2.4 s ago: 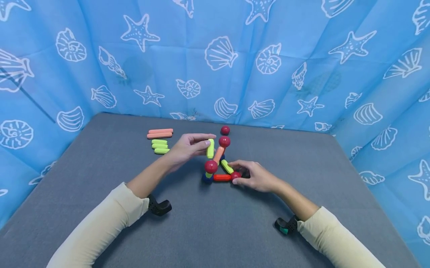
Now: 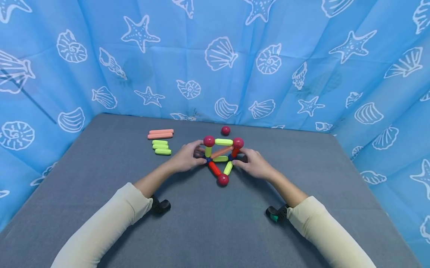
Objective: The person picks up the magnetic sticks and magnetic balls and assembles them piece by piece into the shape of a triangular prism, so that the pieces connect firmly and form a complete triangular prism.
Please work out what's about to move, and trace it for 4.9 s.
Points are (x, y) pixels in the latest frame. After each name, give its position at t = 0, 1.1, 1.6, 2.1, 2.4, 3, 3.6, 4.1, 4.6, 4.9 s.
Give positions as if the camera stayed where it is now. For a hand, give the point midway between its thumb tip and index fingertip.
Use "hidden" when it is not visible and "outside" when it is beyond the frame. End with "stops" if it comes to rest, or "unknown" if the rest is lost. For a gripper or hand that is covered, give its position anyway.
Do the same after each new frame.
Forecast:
short lime green stick: (163, 152) (160, 154) (209, 168) (225, 175) stops
red magnetic ball: (226, 130) (226, 130) (226, 130) (226, 130) (226, 130) (226, 130) (225, 130) (228, 132) (238, 121) (226, 149)
left hand: (211, 152) (166, 155) (214, 170) (228, 175) (208, 163) (211, 156) stops
right hand: (237, 158) (236, 159) (236, 159) (236, 160) (236, 159) (240, 146) (231, 130) (232, 130) (243, 121) (232, 149)

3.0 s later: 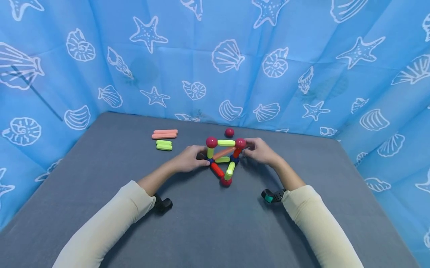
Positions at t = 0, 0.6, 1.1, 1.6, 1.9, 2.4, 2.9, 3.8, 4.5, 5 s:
red magnetic ball: (229, 132) (229, 132) (232, 134) (244, 123) (231, 151) (228, 164) stops
right hand: (244, 148) (235, 132) (236, 132) (248, 123) (237, 151) (232, 166) (234, 166) (238, 159) stops

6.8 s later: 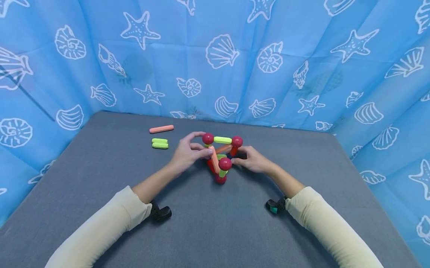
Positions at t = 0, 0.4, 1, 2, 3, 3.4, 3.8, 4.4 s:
short lime green stick: (160, 145) (160, 145) hidden (177, 144) (215, 153) stops
left hand: (213, 143) (215, 143) (189, 147) (177, 139) (213, 139) (213, 138) (208, 143) (213, 146)

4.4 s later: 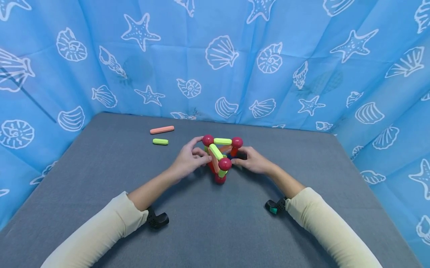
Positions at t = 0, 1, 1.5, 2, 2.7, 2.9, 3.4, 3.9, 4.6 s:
short lime green stick: (223, 141) (223, 141) (227, 145) stops
short lime green stick: (222, 173) (220, 171) (210, 171) (207, 166) stops
red magnetic ball: (225, 164) (221, 162) (211, 161) (209, 156) (207, 154) stops
long salmon stick: (162, 130) (162, 130) (162, 130) (162, 130) (162, 130) (162, 130) (163, 130) (166, 130) (195, 166)
left hand: (213, 147) (216, 150) (213, 158) (211, 158) (197, 153) (176, 132) (159, 130) (163, 128) (191, 161)
right hand: (233, 157) (233, 159) (238, 170) (236, 162) (228, 157) stops

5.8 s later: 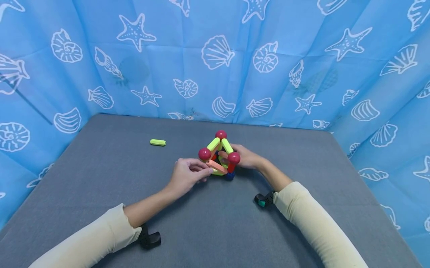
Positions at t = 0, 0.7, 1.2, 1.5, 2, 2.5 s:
short lime green stick: (158, 142) (158, 142) (158, 143) (178, 134) (219, 152) (220, 155)
left hand: (215, 170) (187, 152) (163, 142) (181, 132) (221, 149) (221, 157)

